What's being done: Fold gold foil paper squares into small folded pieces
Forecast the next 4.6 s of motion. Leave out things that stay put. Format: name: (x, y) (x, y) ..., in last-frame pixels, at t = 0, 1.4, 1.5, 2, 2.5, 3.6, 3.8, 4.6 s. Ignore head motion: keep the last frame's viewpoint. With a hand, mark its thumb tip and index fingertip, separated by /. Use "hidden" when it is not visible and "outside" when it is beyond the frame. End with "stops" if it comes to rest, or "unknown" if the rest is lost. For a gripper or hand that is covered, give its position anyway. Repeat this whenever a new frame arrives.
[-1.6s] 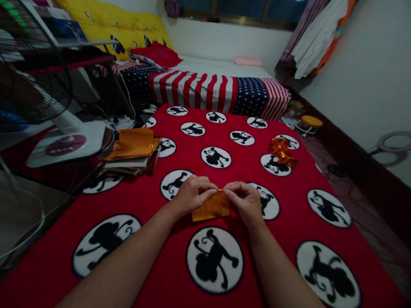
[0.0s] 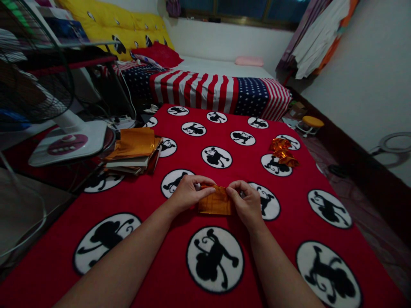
gold foil paper square with white backing: (215, 202) (215, 199) (215, 199) (215, 200) (216, 204) (217, 202) (217, 203) (217, 210)
left hand: (215, 189)/(216, 186) (210, 182)/(209, 188) (210, 182)/(209, 188) (209, 182)/(209, 188) (214, 186)/(212, 192) (215, 188)/(213, 191) (216, 187)/(213, 192) (219, 193)/(217, 194)
right hand: (229, 188)/(229, 192) (229, 187)/(228, 191) (229, 187)/(228, 191) (225, 188)/(224, 183) (220, 191)/(220, 190) (220, 191)/(222, 194) (221, 190)/(222, 195) (220, 193)/(221, 198)

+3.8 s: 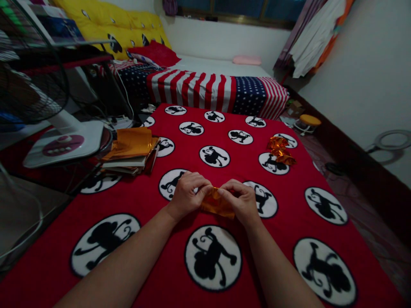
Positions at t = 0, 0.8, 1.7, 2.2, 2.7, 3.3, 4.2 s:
left hand: (213, 186)/(211, 191) (216, 192)/(215, 193) (213, 185)/(211, 189) (211, 183)/(209, 187) (206, 180)/(207, 183) (205, 180)/(205, 185) (215, 191)/(218, 193)
right hand: (219, 189)/(220, 194) (217, 192)/(219, 197) (221, 188)/(223, 190) (228, 187)/(229, 190) (229, 186)/(231, 190) (228, 186)/(230, 189) (221, 190)/(223, 195)

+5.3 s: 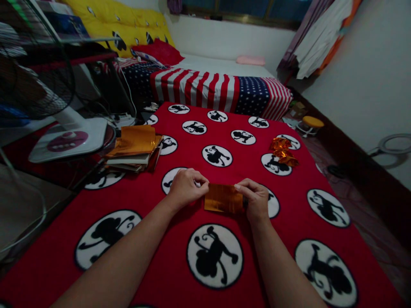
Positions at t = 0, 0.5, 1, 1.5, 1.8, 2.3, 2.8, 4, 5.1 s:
gold foil paper square with white backing: (223, 198) (228, 197) (218, 196) (217, 206) (216, 200) (214, 192) (218, 202) (216, 202) (222, 187)
left hand: (204, 182)/(206, 186) (216, 181)/(215, 175) (211, 179)/(212, 182) (217, 186)/(217, 189) (210, 180)/(211, 184) (204, 175)/(205, 177) (211, 181)/(212, 184) (214, 182)/(214, 180) (199, 167)/(199, 170)
right hand: (237, 185)/(239, 189) (240, 183)/(243, 188) (233, 184)/(232, 180) (226, 189)/(225, 192) (231, 188)/(231, 193) (242, 181)/(242, 184) (225, 187)/(226, 192) (226, 189)/(227, 194) (238, 180)/(237, 183)

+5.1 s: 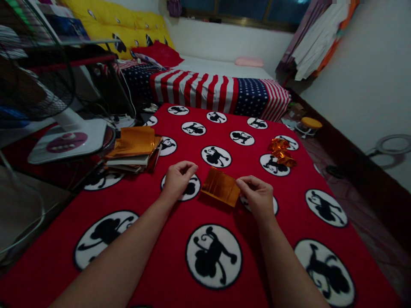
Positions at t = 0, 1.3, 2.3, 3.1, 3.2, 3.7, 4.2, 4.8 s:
gold foil paper square with white backing: (221, 187) (216, 173) (218, 181) (223, 190) (221, 186) (221, 179) (215, 189) (220, 192)
left hand: (198, 168)/(198, 170) (213, 180)/(208, 169) (214, 187)/(213, 174) (212, 178)/(209, 164) (212, 179)/(207, 161) (208, 171)/(204, 163) (213, 185)/(208, 167) (209, 175)/(204, 176)
right hand: (236, 181)/(236, 183) (224, 184)/(235, 171) (231, 180)/(232, 173) (223, 186)/(223, 182) (226, 184)/(227, 179) (223, 186)/(227, 178) (225, 183)/(224, 181) (232, 184)/(243, 187)

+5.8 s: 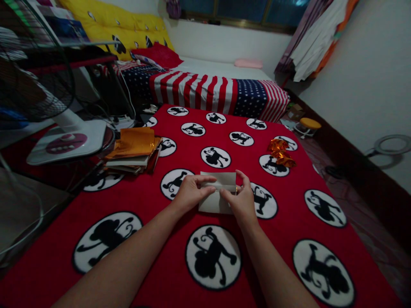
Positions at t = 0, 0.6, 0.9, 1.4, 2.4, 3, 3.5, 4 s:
gold foil paper square with white backing: (217, 192) (214, 189) (214, 189) (213, 187) (216, 182) (216, 177) stops
left hand: (216, 189)/(216, 181) (211, 186)/(212, 178) (203, 190)/(214, 180) (199, 188)/(210, 183) (209, 188)/(214, 180) (211, 186)/(216, 184) stops
right hand: (220, 189)/(235, 171) (229, 186)/(238, 172) (230, 187)/(238, 176) (229, 193)/(224, 184) (223, 193)/(224, 181) (222, 189)/(219, 184) (227, 185)/(222, 184) (224, 187)/(226, 190)

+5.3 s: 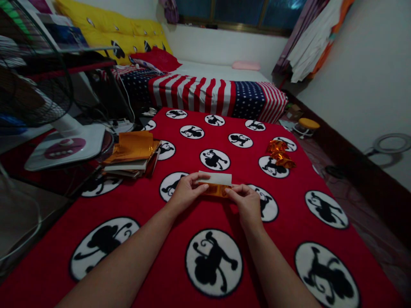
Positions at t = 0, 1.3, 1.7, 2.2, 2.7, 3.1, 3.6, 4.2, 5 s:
left hand: (210, 187)/(211, 178) (210, 189)/(209, 175) (209, 187)/(209, 174) (210, 186)/(209, 174) (209, 186)/(209, 173) (208, 185)/(206, 172) (205, 186)/(203, 172) (204, 187)/(205, 172) (202, 188)/(206, 171)
right hand: (225, 188)/(232, 194) (226, 190)/(237, 180) (226, 189)/(237, 180) (226, 189)/(236, 180) (227, 189)/(235, 181) (226, 189)/(235, 181) (226, 190)/(235, 181) (227, 193)/(231, 181) (229, 195)/(232, 184)

